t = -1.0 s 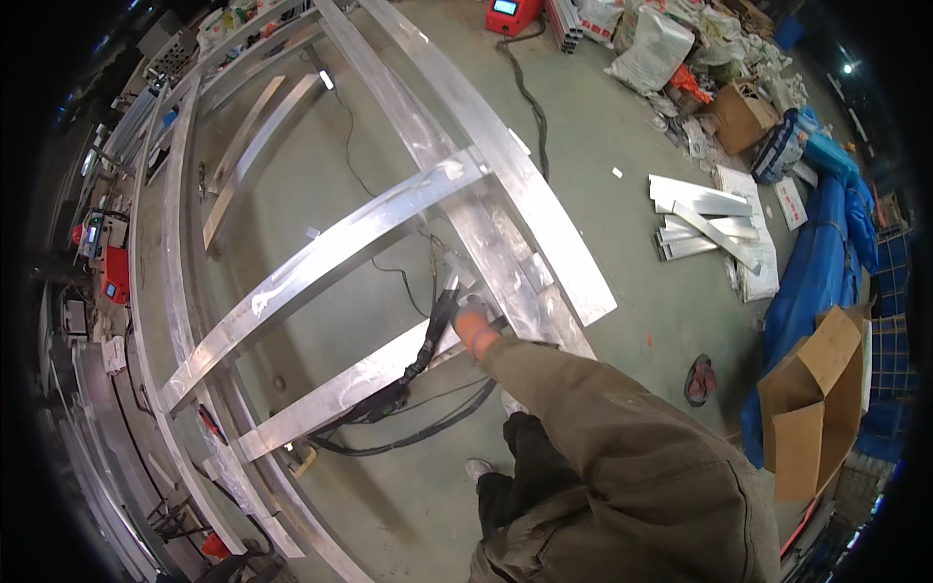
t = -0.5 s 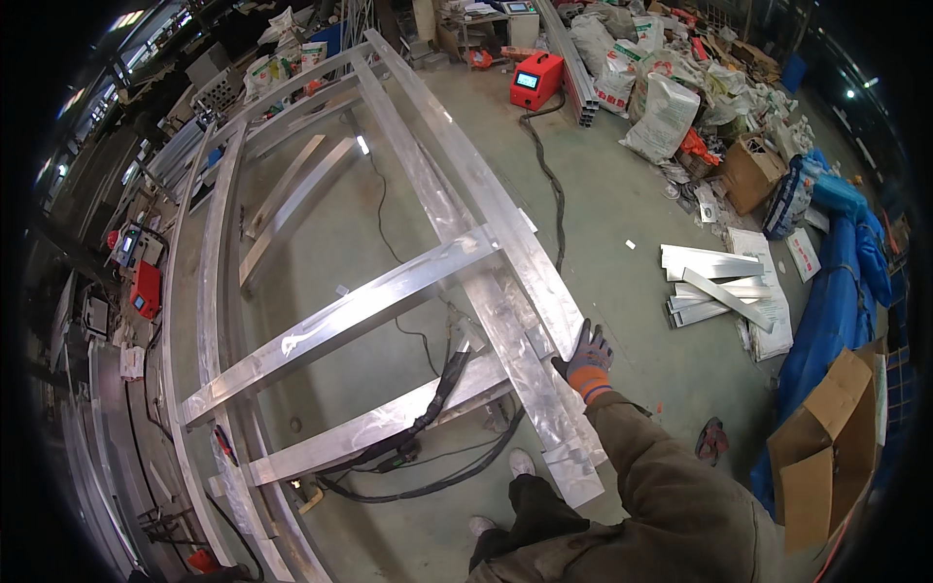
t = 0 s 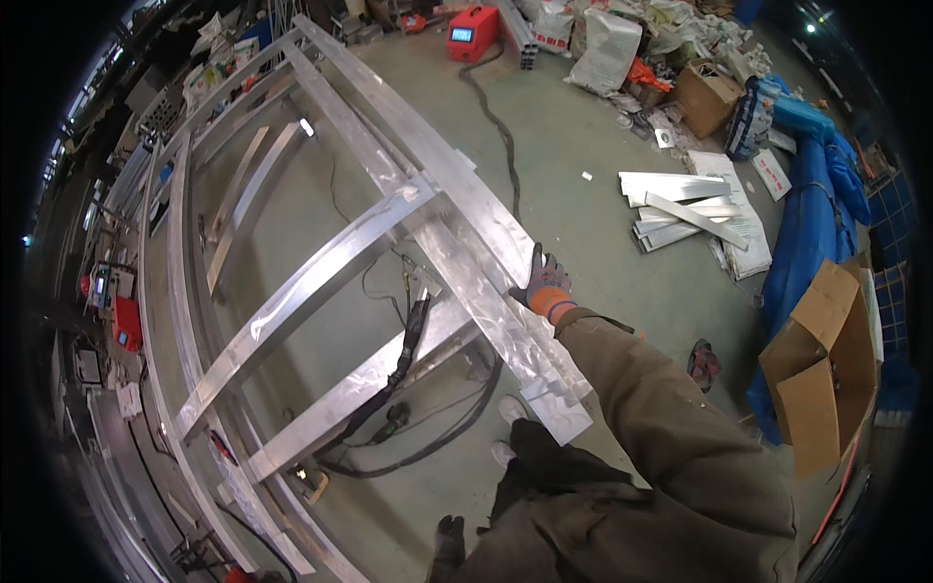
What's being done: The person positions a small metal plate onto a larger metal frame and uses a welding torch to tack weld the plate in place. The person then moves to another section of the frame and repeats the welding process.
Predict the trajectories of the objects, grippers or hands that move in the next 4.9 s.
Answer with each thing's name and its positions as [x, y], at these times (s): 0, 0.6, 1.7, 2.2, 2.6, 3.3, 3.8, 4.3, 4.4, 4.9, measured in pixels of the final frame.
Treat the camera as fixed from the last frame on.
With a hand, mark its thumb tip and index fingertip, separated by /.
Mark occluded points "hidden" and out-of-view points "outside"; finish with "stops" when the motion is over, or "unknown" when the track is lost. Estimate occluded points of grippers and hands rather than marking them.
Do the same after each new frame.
large welded aluminum frame: [397, 206] [397, 206] [397, 206] [397, 206] [394, 223] [419, 247] [411, 259] [408, 270] [408, 272] [417, 267]
left hand: [462, 511]/[451, 508] [536, 475]/[535, 471] [528, 321]/[527, 337] [534, 324]/[538, 335] [539, 335]/[547, 332] [547, 351]/[549, 350] [545, 328]/[548, 346] [532, 322]/[537, 337] [534, 322]/[538, 336] [548, 338]/[554, 348]
right hand: [514, 290]/[543, 242] [511, 285]/[540, 238] [626, 234]/[627, 243] [490, 153]/[490, 163] [466, 196]/[454, 199] [488, 223]/[484, 229] [418, 169]/[425, 181] [419, 175]/[424, 184] [420, 175]/[426, 185] [427, 170]/[428, 179]

